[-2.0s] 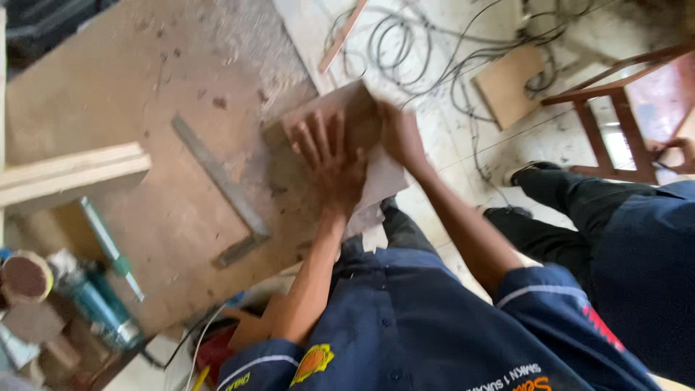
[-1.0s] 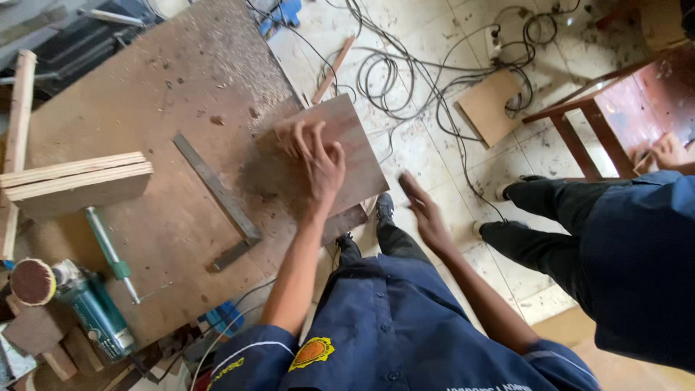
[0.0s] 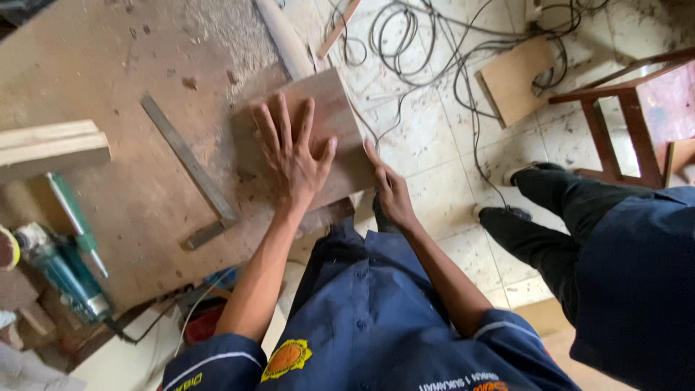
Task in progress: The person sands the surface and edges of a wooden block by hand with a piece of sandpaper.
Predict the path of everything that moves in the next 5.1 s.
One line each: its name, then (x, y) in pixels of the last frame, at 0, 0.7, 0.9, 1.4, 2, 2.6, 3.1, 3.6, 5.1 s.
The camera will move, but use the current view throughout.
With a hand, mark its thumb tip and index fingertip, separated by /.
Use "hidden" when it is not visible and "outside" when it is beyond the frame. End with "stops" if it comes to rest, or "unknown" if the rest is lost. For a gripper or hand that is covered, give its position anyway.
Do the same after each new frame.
rectangular brown wooden block: (313, 139) (313, 145) (312, 141) (309, 142) (311, 135) (308, 137) (297, 129) (320, 134) (307, 159)
small dark piece of sandpaper: (369, 152) (367, 159) (378, 182) (371, 159) (376, 184) (347, 106) (400, 210) (382, 159) (358, 116)
left hand: (335, 139)/(311, 99) (335, 139)/(309, 100) (335, 140)/(310, 101) (335, 141)/(310, 101) (338, 133)/(307, 96) (335, 133)/(308, 97) (312, 122)/(282, 93) (362, 124)/(368, 85) (342, 136)/(333, 103)
right hand: (376, 170)/(368, 148) (374, 176)/(366, 152) (385, 198)/(374, 175) (375, 181)/(368, 156) (379, 198)/(374, 172) (349, 115)/(345, 95) (416, 220)/(398, 202) (383, 171)/(382, 143) (363, 125)/(353, 101)

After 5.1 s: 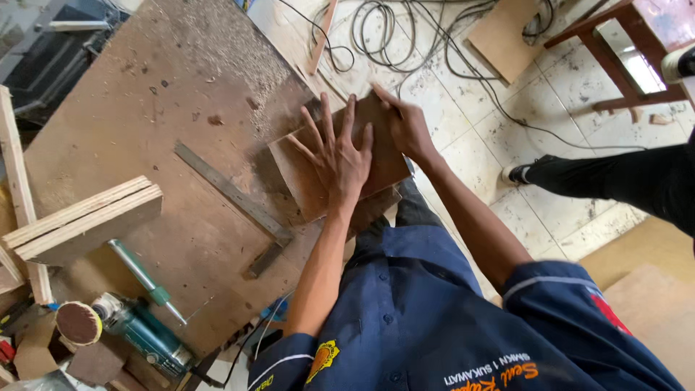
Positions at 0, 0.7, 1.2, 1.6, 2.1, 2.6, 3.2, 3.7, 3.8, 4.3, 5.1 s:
small dark piece of sandpaper: (380, 98) (386, 110) (376, 96) (383, 97) (405, 160) (400, 153) (406, 170) (404, 177) (405, 162) (404, 175) (407, 158)
right hand: (387, 105)/(372, 85) (390, 117)/(377, 100) (387, 111)/(371, 97) (392, 118)/(381, 100) (407, 164)/(397, 143) (407, 162)/(398, 142) (409, 178)/(402, 155) (410, 178)/(401, 160) (408, 174)/(401, 155) (410, 176)/(398, 154) (409, 175)/(402, 174)

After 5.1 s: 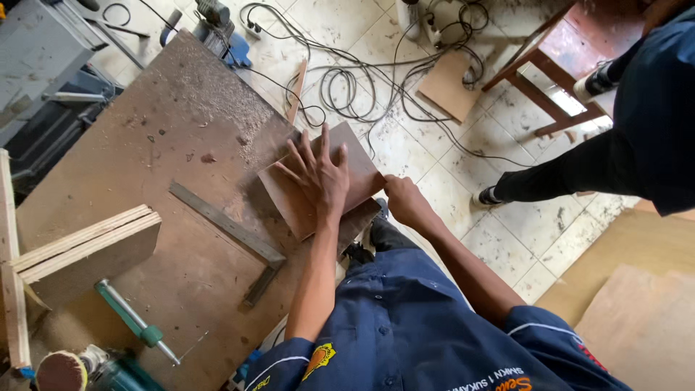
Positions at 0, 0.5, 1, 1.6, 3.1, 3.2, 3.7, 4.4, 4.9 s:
rectangular brown wooden block: (321, 180) (320, 183) (322, 182) (321, 183) (321, 178) (321, 178) (329, 172) (332, 173) (335, 174)
small dark piece of sandpaper: (384, 180) (382, 179) (384, 176) (391, 167) (359, 141) (342, 117) (346, 132) (445, 194) (463, 190)
left hand: (343, 148)/(325, 127) (343, 147)/(325, 125) (344, 147)/(326, 126) (345, 148)/(326, 127) (344, 146)/(326, 125) (343, 146)/(326, 127) (347, 141)/(327, 124) (411, 228)/(422, 213) (376, 221)/(378, 209)
right hand: (388, 195)/(383, 195) (385, 188)/(382, 191) (387, 187)/(385, 190) (394, 173)/(388, 173) (359, 147)/(353, 142) (346, 127)/(342, 127) (347, 146)/(343, 143) (454, 191)/(442, 187) (464, 190)/(454, 184)

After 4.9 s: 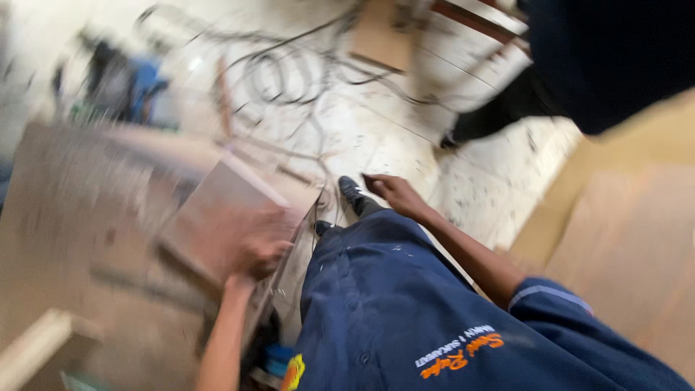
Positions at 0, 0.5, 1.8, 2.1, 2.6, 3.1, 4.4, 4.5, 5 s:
rectangular brown wooden block: (226, 219) (227, 226) (203, 212) (198, 216) (202, 219) (202, 216) (200, 223) (199, 221) (235, 229)
small dark piece of sandpaper: (371, 182) (350, 216) (251, 178) (235, 174) (208, 158) (210, 156) (286, 210) (323, 223) (258, 188)
left hand: (286, 247)/(286, 234) (275, 239)/(282, 221) (217, 214)/(185, 202) (212, 200)/(177, 187) (213, 200)/(180, 186) (211, 199)/(179, 185) (207, 200)/(174, 189) (205, 200)/(177, 188) (240, 238)/(199, 231)
right hand: (370, 185)/(363, 178) (354, 220)/(346, 212) (252, 182)/(241, 177) (237, 179)/(225, 174) (223, 164)/(202, 155) (224, 161)/(199, 153) (301, 212)/(271, 202) (335, 222)/(302, 214) (259, 197)/(248, 178)

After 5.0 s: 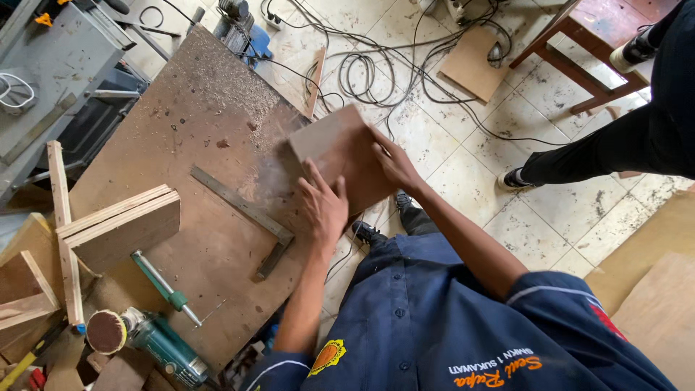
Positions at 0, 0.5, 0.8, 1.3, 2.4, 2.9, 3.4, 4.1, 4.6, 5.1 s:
rectangular brown wooden block: (344, 165) (338, 164) (339, 156) (332, 158) stops
small dark piece of sandpaper: (375, 137) (384, 154) (382, 148) (363, 132) (360, 123) (347, 117) (367, 135) (337, 111) (340, 104) (332, 102)
left hand: (340, 179)/(306, 161) (354, 151)/(327, 129) (357, 150)/(331, 128) (354, 147)/(330, 125) (355, 146)/(330, 120) (352, 148)/(328, 124) stops
right hand: (374, 144)/(368, 126) (390, 153)/(379, 145) (389, 158)/(375, 140) (370, 135)/(350, 120) (364, 129)/(350, 118) (358, 125)/(344, 114) (369, 138)/(358, 131) (346, 122)/(344, 125) (348, 116)/(353, 118) (340, 113)/(350, 116)

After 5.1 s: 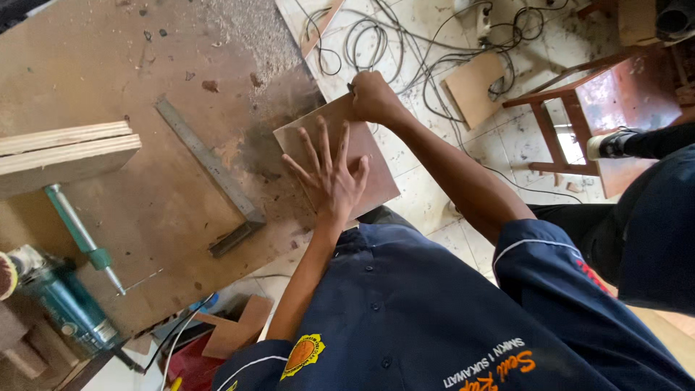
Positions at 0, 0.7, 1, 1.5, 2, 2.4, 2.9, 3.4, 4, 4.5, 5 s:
small dark piece of sandpaper: (352, 88) (397, 180) (427, 198) (398, 192) (396, 196) (402, 200) (401, 203) (396, 205) (400, 194) (387, 163) (386, 172)
right hand: (355, 104)/(364, 110) (396, 189)/(396, 189) (426, 218)/(424, 195) (399, 200)/(394, 191) (398, 199)/(393, 195) (402, 203)/(399, 201) (396, 202)/(394, 195) (399, 202)/(394, 200) (400, 201)/(393, 184) (390, 167)/(376, 167) (382, 172)/(386, 168)

